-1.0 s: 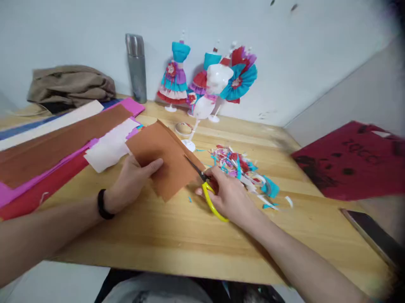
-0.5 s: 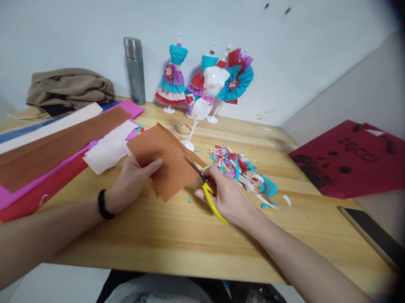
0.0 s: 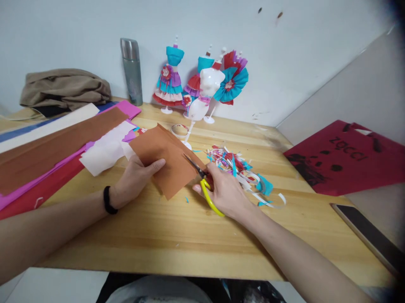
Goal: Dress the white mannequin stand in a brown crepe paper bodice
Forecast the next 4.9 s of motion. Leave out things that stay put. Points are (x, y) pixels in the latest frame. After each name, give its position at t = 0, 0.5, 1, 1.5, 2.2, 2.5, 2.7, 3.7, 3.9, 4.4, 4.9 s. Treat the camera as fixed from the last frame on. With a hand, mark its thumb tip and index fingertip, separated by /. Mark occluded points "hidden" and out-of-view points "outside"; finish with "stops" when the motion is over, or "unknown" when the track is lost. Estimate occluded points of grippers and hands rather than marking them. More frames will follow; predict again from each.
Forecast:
left hand: (169, 158)/(166, 153) (171, 163)/(170, 154) (170, 163)/(171, 155) (169, 164)/(171, 155) (167, 157)/(166, 154) (164, 155)/(163, 150) (162, 154)/(162, 148) (161, 151)/(160, 146) (159, 149)/(158, 146) (166, 156)/(165, 150) (165, 155)/(166, 149)

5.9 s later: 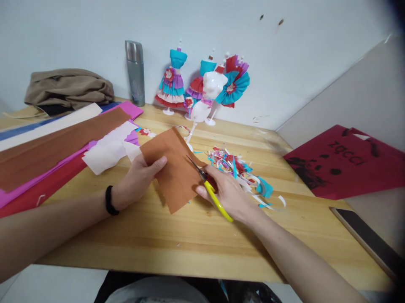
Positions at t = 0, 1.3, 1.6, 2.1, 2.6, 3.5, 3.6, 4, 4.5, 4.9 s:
brown crepe paper piece: (173, 169) (173, 171) (173, 171) (174, 170) (173, 170) (178, 177) stops
left hand: (171, 157)/(170, 151) (171, 158)/(170, 152) (170, 158)/(170, 152) (169, 158)/(170, 151) (170, 159)/(171, 153) (175, 165)/(177, 158) stops
right hand: (192, 187)/(205, 184) (190, 182)/(204, 186) (191, 182)/(203, 186) (191, 181)/(208, 188) (190, 181)/(206, 188) (195, 181)/(204, 188) stops

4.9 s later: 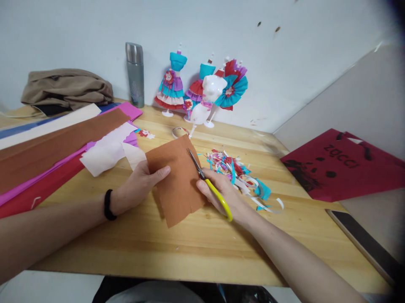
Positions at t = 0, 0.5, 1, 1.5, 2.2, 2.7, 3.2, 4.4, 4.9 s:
brown crepe paper piece: (177, 180) (176, 180) (177, 182) (179, 186) (177, 186) (177, 186) (179, 189) (161, 159) (154, 150)
scissors with yellow and red handles: (206, 179) (205, 179) (206, 180) (206, 180) (206, 179) (205, 179) (207, 179) (208, 177) (190, 202)
left hand: (174, 167)/(176, 161) (173, 167)/(176, 159) (173, 169)/(176, 161) (177, 172)/(180, 166) (178, 174)/(180, 165) (177, 173)/(180, 163) (178, 176)/(182, 172) (161, 149)/(160, 144) unknown
right hand: (193, 181)/(203, 190) (192, 180)/(198, 190) (194, 184)/(201, 192) (193, 183)/(198, 190) (194, 180)/(201, 190) (193, 179)/(200, 190) (198, 181)/(199, 190) (195, 180)/(195, 167) (189, 208)/(186, 193)

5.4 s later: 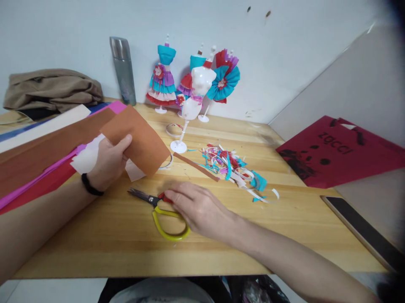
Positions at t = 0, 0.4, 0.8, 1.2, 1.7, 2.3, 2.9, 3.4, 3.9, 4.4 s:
brown crepe paper piece: (137, 141) (140, 145) (140, 147) (143, 149) (185, 118) (206, 120) (207, 112) (203, 115) (200, 118) (198, 121)
thin brown paper strip: (196, 166) (191, 157) (202, 152) (205, 153) hidden hidden hidden hidden hidden hidden
left hand: (134, 133)/(132, 129) (138, 136)/(137, 131) (137, 137)/(137, 132) (141, 137)/(144, 135) (180, 95)/(182, 97) (196, 97)/(191, 104) (183, 91)/(182, 85) (176, 94)/(181, 85) (184, 105)/(178, 110) (181, 105)/(180, 105)
right hand: (174, 201)/(161, 194) (198, 166)/(188, 163) (206, 163)/(193, 159) (190, 172)/(183, 168) (190, 132)/(186, 126) (236, 107)/(239, 114) (243, 104)/(245, 101) (242, 101)/(243, 102) (230, 101)/(235, 106) (229, 102)/(234, 105)

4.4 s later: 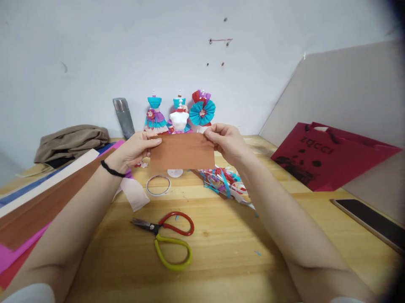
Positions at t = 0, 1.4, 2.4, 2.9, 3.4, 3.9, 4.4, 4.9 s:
brown crepe paper piece: (182, 151) (184, 148) (183, 142) (181, 145) (180, 143) (184, 146) (180, 149) (178, 148)
left hand: (166, 142)/(168, 141) (162, 139)/(166, 127) (172, 144)/(169, 150) (166, 139)/(169, 138) (163, 133)/(167, 125) (161, 140)/(164, 135) (167, 140)/(164, 136) (162, 141)/(165, 132)
right hand: (201, 135)/(208, 135) (201, 139)/(199, 123) (204, 136)/(202, 138) (200, 139)/(198, 137) (203, 134)/(200, 127) (209, 138)/(206, 134) (197, 140)/(200, 136) (200, 140)/(198, 133)

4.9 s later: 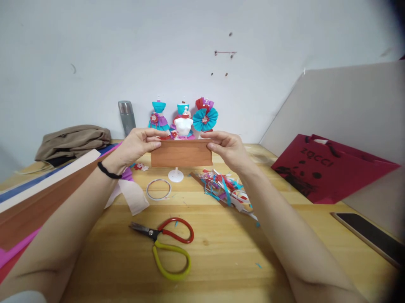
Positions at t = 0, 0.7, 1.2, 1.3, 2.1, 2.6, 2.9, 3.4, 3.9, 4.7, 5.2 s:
brown crepe paper piece: (182, 153) (174, 173) (171, 177) (172, 176) (177, 174) (177, 168) (180, 173) (179, 177) (176, 174) (173, 160) (175, 157)
left hand: (166, 145)/(169, 136) (180, 169)/(175, 173) (179, 170)/(173, 177) (177, 168)/(172, 175) (167, 171)/(159, 172) (160, 166)/(150, 167) (167, 170)/(174, 166) (182, 173)/(185, 175) (180, 167)/(177, 174) (161, 154)/(159, 153) (167, 151)/(168, 148)
right hand: (204, 146)/(202, 139) (190, 160)/(185, 153) (184, 164)/(187, 167) (185, 163)/(188, 167) (190, 165)/(200, 168) (199, 157)/(207, 164) (195, 160)/(206, 167) (195, 152)/(197, 163) (192, 167)/(195, 165) (191, 156)/(197, 155) (193, 151)/(197, 152)

